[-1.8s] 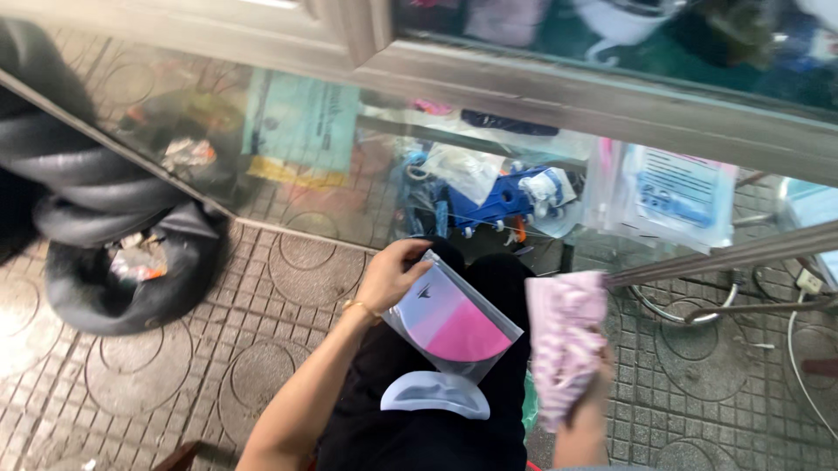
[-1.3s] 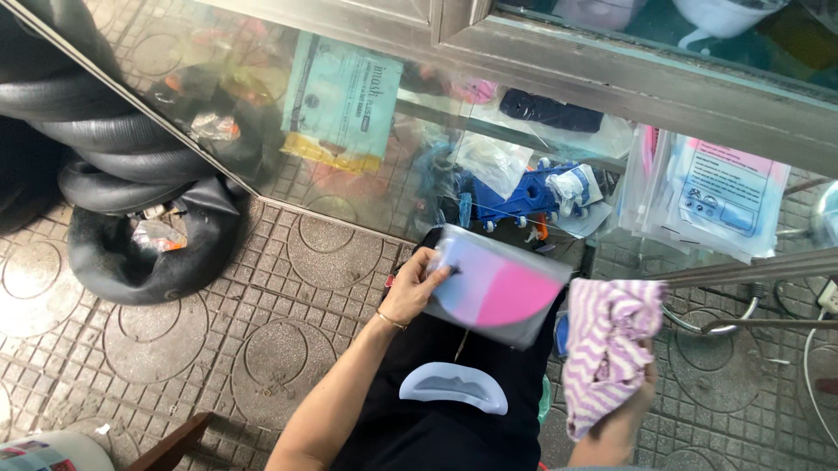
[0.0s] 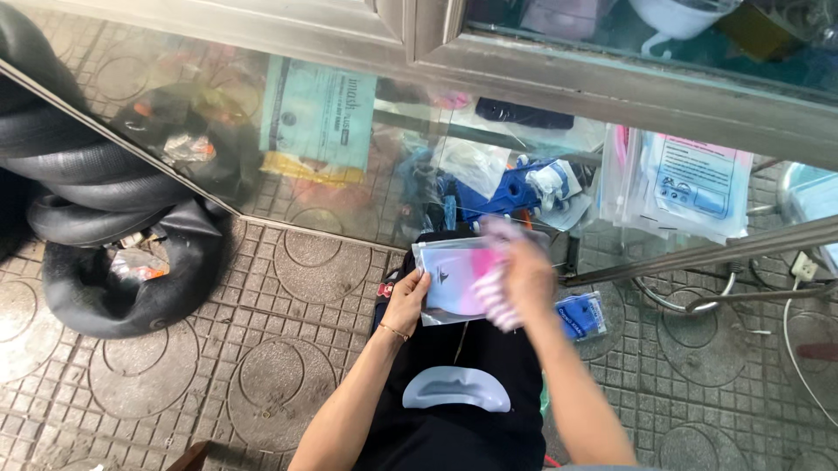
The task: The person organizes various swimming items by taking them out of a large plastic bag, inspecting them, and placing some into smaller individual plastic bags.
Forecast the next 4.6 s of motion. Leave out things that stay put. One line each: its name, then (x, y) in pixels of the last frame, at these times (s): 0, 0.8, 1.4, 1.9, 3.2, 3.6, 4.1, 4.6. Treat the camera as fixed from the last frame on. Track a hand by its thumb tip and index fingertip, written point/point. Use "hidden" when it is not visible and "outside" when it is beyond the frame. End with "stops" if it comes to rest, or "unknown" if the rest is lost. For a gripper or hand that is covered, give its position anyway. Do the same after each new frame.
purple and white striped cloth: (498, 275) (555, 299) (477, 282) (707, 341) (206, 238) (280, 200) (321, 205) (432, 206)
pink silicone swim cap packet: (461, 279) (474, 292) (453, 292) (306, 260) (288, 313) (362, 299) (385, 322) (510, 280)
pale blue curved plastic insert: (456, 389) (456, 389) (456, 389) (456, 389) (456, 389) (456, 389) (502, 394) (493, 400)
left hand: (428, 278)/(439, 275) (416, 299)/(404, 283) (416, 292)/(413, 295) (243, 288)/(248, 290) (223, 308)/(230, 282) (275, 281)/(285, 253) (307, 278)/(317, 252) (423, 271)/(426, 275)
right hand: (515, 258)/(512, 255) (579, 283)/(563, 279) (492, 271)/(487, 252) (703, 304)/(711, 288) (592, 287)/(594, 278) (343, 434)/(330, 417) (423, 366)/(429, 315) (502, 384)/(512, 328)

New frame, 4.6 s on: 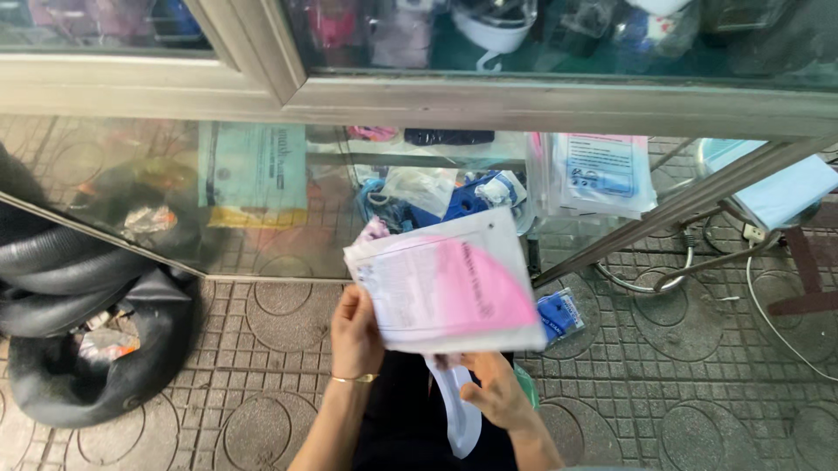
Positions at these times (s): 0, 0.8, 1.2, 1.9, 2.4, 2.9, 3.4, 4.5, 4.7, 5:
purple and white striped cloth: (375, 232) (472, 308) (466, 306) (464, 361) (450, 345) stops
pink silicone swim cap packet: (448, 285) (606, 170) (615, 173) stops
dark patterned swim cap in clear bag: hidden hidden hidden hidden hidden (430, 196) (440, 213) (456, 213) stops
left hand: (368, 294)/(372, 297) (447, 307)/(453, 305) (430, 302)/(437, 290) (448, 317)/(443, 286) (444, 199)/(440, 183) (394, 191)/(417, 191) (442, 202)/(443, 202) (461, 210)/(445, 197) (465, 195)/(443, 185) (458, 186)/(436, 178)
right hand: (453, 386)/(458, 330) (642, 127)/(649, 118) (572, 195)/(581, 173) (450, 304)/(439, 282) (446, 140)/(447, 141) (464, 208)/(470, 218) (477, 230)/(474, 232) (489, 229)/(492, 217) (497, 184)/(499, 176) (489, 139)/(492, 132)

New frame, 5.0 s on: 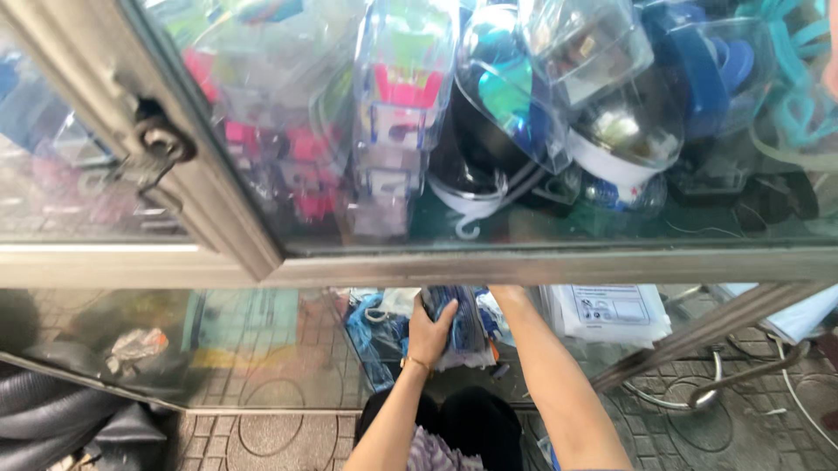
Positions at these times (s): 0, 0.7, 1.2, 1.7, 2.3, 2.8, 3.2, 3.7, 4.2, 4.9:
dark patterned swim cap in clear bag: (457, 323) (456, 330) (463, 377) (449, 432) hidden hidden hidden hidden hidden hidden
red, yellow and blue swim cap in clear bag: hidden hidden (467, 317) (421, 386) (426, 389) (388, 406) (384, 398) (379, 397) (388, 391) hidden
car-print swim cap in clear bag: hidden hidden hidden (484, 336) (477, 333) (432, 392) (435, 391) (431, 388) (435, 394) hidden
car-print swim cap in clear bag with label: hidden hidden hidden hidden hidden hidden hidden hidden (470, 350) outside
car-print swim cap in clear bag with label: hidden hidden hidden (435, 285) (435, 285) (435, 285) (435, 285) (439, 301) (443, 317) (421, 366)
left hand: (453, 300)/(432, 288) (450, 303)/(431, 289) (415, 324)/(431, 313) (354, 365)/(405, 353) (398, 384)/(411, 376) (378, 385)/(416, 372) (406, 397)/(414, 376) (400, 402)/(408, 382) (410, 396)/(418, 378) (402, 399)/(421, 389)
right hand: (486, 242)/(489, 235) (517, 233)/(520, 226) (529, 323)/(522, 314) (486, 421)/(483, 370) (501, 372)/(490, 336) (428, 435)/(435, 414) (453, 337)/(453, 309) (437, 250)/(435, 235) (484, 353)/(486, 326) outside/(424, 449)

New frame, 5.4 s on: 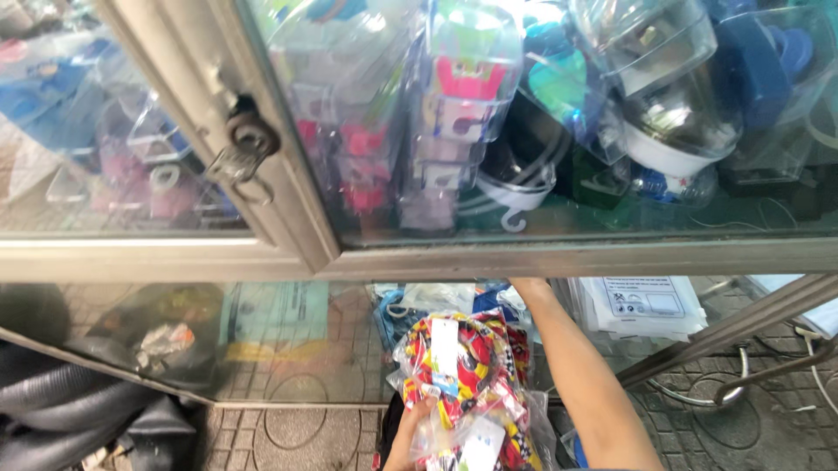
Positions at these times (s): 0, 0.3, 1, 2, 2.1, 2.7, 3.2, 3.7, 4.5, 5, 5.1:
red, yellow and blue swim cap in clear bag: hidden hidden hidden hidden hidden hidden hidden (480, 440) (444, 433) (425, 411) (423, 412)
car-print swim cap in clear bag with label: (487, 442) (487, 442) (487, 442) (487, 442) (487, 442) outside (544, 449) hidden hidden hidden hidden
car-print swim cap in clear bag with label: (453, 361) (453, 368) (454, 366) (461, 366) (462, 371) (458, 370) (460, 370) (453, 375) (454, 367) (469, 388) (474, 394)
right hand: (508, 248)/(508, 238) (518, 243)/(520, 235) (493, 274)/(498, 257) (503, 221)/(510, 209) (498, 234)/(502, 221) outside (576, 430)/(578, 399) (523, 198)/(521, 193) (487, 238)/(493, 237) (495, 389)/(513, 363) (505, 396)/(516, 377)

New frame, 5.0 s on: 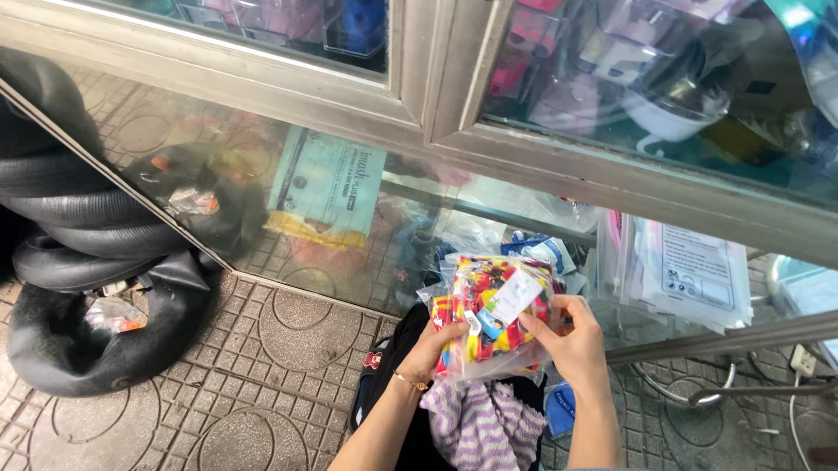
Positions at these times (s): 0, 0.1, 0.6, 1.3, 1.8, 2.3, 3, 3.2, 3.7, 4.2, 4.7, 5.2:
red, yellow and blue swim cap in clear bag: (445, 324) (442, 325) (433, 312) (433, 315) (438, 317) hidden hidden hidden hidden hidden hidden (435, 311)
car-print swim cap in clear bag: hidden hidden hidden hidden hidden (443, 319) (456, 326) (460, 324) (478, 330) (484, 327) (486, 324) (489, 338)
car-print swim cap in clear bag with label: (504, 309) (507, 314) (559, 254) hidden hidden hidden hidden hidden hidden hidden hidden hidden
car-print swim cap in clear bag with barcode: hidden hidden (483, 305) (484, 307) (488, 297) (497, 294) (520, 295) (533, 297) hidden hidden hidden hidden
left hand: (464, 325)/(472, 306) (461, 326)/(467, 304) (449, 320)/(465, 311) (451, 321)/(461, 311) (459, 317)/(464, 303) (450, 309)/(462, 291) (460, 317)/(466, 300) (463, 318)/(468, 300) (452, 324)/(459, 305) (456, 322)/(462, 302) (461, 320)/(466, 299) (447, 315)/(458, 300)
right hand: (525, 317)/(546, 299) (533, 326)/(545, 312) (587, 263)/(601, 248) (561, 173)/(572, 170) (524, 307)/(533, 288) (517, 323)/(540, 309) (560, 317)/(553, 310) (561, 316)/(561, 301) (603, 162)/(601, 152) (577, 167)/(582, 167) (539, 275)/(543, 279) (510, 346)/(512, 329)

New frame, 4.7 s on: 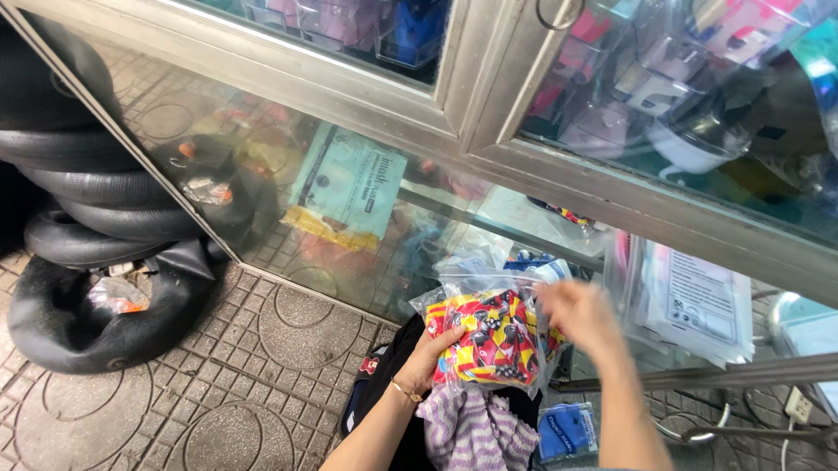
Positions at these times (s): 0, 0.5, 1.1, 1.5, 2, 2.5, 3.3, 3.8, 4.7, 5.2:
dark patterned swim cap in clear bag: hidden hidden hidden hidden (458, 269) (451, 289) (435, 287) stops
red, yellow and blue swim cap in clear bag: hidden (435, 319) (470, 334) (469, 333) (466, 331) (452, 357) (435, 359) stops
red car-print swim cap in clear bag: (555, 338) (555, 338) (555, 338) (555, 338) (555, 338) (555, 338) (553, 301) hidden hidden hidden
left hand: (461, 329)/(467, 311) (447, 324)/(458, 311) (445, 324)/(455, 312) (444, 322)/(458, 312) (448, 323)/(458, 308) (432, 350)/(436, 327) (411, 350)/(422, 336) (414, 353)/(425, 342) unknown
right hand: (541, 293)/(543, 298) (507, 360)/(509, 344) (608, 161)/(614, 152) (614, 165)/(612, 161) (511, 335)/(519, 318) (502, 386)/(520, 372) (576, 307)/(576, 299) (646, 166)/(651, 160) (479, 174)/(490, 166) (549, 173)/(563, 170)

